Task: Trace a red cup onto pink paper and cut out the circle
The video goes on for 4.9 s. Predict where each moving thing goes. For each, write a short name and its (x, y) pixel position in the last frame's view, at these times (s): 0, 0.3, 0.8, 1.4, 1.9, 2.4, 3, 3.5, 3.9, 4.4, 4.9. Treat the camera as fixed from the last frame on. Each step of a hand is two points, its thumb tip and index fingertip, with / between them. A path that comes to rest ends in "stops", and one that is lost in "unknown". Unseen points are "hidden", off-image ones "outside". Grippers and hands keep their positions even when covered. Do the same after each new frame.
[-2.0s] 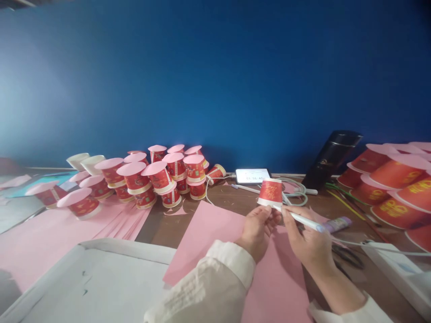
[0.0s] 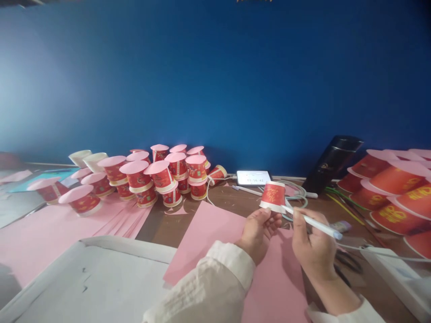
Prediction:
white marker pen: (312, 223) (303, 220) (304, 220) (307, 221) (308, 221) stops

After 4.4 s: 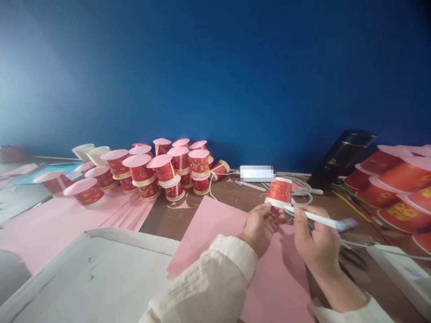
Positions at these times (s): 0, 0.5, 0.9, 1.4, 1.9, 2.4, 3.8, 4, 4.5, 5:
red paper cup: (279, 192) (280, 192) (279, 192) (278, 192) (279, 192) (279, 191) (286, 192) (289, 192) (275, 189) (275, 189)
white marker pen: (315, 217) (318, 217) (315, 216) (321, 216) (309, 216) (306, 217) hidden hidden (319, 214) (304, 222)

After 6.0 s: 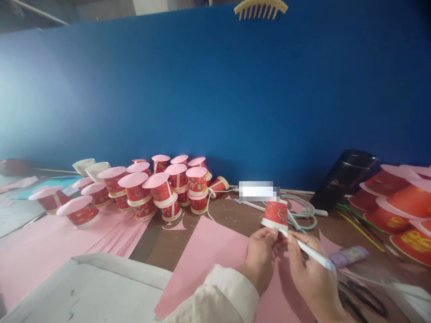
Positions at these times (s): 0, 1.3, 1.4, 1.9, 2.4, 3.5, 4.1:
white marker pen: (307, 249) (308, 251) (306, 251) (311, 251) (312, 249) (315, 253) (312, 249)

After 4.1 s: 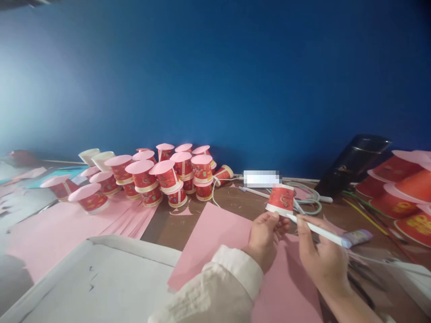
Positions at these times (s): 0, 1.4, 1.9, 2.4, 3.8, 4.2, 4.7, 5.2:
red paper cup: (281, 199) (281, 200) (284, 198) (282, 198) (283, 199) (285, 201) (288, 204) (290, 205)
white marker pen: (319, 231) (332, 233) (322, 231) (330, 234) (322, 231) (330, 231) stops
left hand: (280, 210)/(279, 218) (280, 210)/(280, 217) (287, 213)/(288, 217) (288, 212)/(289, 214) (288, 212)/(291, 219) (290, 212)/(290, 219) (297, 221)/(299, 231) (297, 224)/(301, 233)
right hand: (301, 222)/(297, 218) (313, 221)/(309, 215) (307, 220)/(305, 207) (309, 222)/(305, 211) (304, 222)/(299, 215) (312, 221)/(311, 209) (308, 222)/(306, 211) (308, 222)/(306, 212)

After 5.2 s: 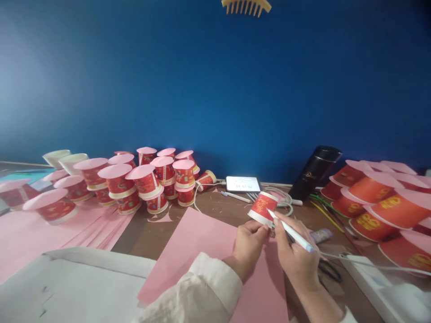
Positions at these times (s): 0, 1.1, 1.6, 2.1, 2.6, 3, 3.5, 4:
left hand: (268, 225)/(273, 234) (270, 225)/(274, 231) (271, 228)/(276, 235) (269, 227)/(274, 232) (270, 227)/(275, 233) (269, 227)/(274, 233) (268, 224)/(271, 230) (266, 221)/(267, 226)

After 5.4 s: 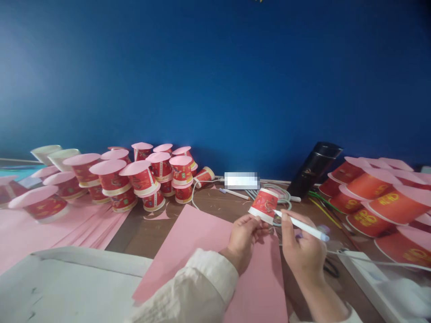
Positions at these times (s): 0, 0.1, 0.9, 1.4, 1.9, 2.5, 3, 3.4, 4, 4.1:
red paper cup: (265, 205) (265, 205) (266, 205) (267, 207) (270, 209) (272, 211) (271, 209) (270, 208) (279, 213) (280, 214)
white marker pen: (301, 225) (302, 225) (304, 226) (305, 225) (308, 227) (305, 226) (307, 226) (310, 228) hidden hidden
right hand: (285, 216)/(282, 212) (286, 216)/(283, 211) (287, 217)/(283, 211) (288, 217)/(284, 212) (291, 217)/(286, 208) (290, 216)/(287, 206) (291, 216)/(288, 208) (294, 217)/(289, 210) (300, 205)/(284, 208) (303, 205)/(283, 207)

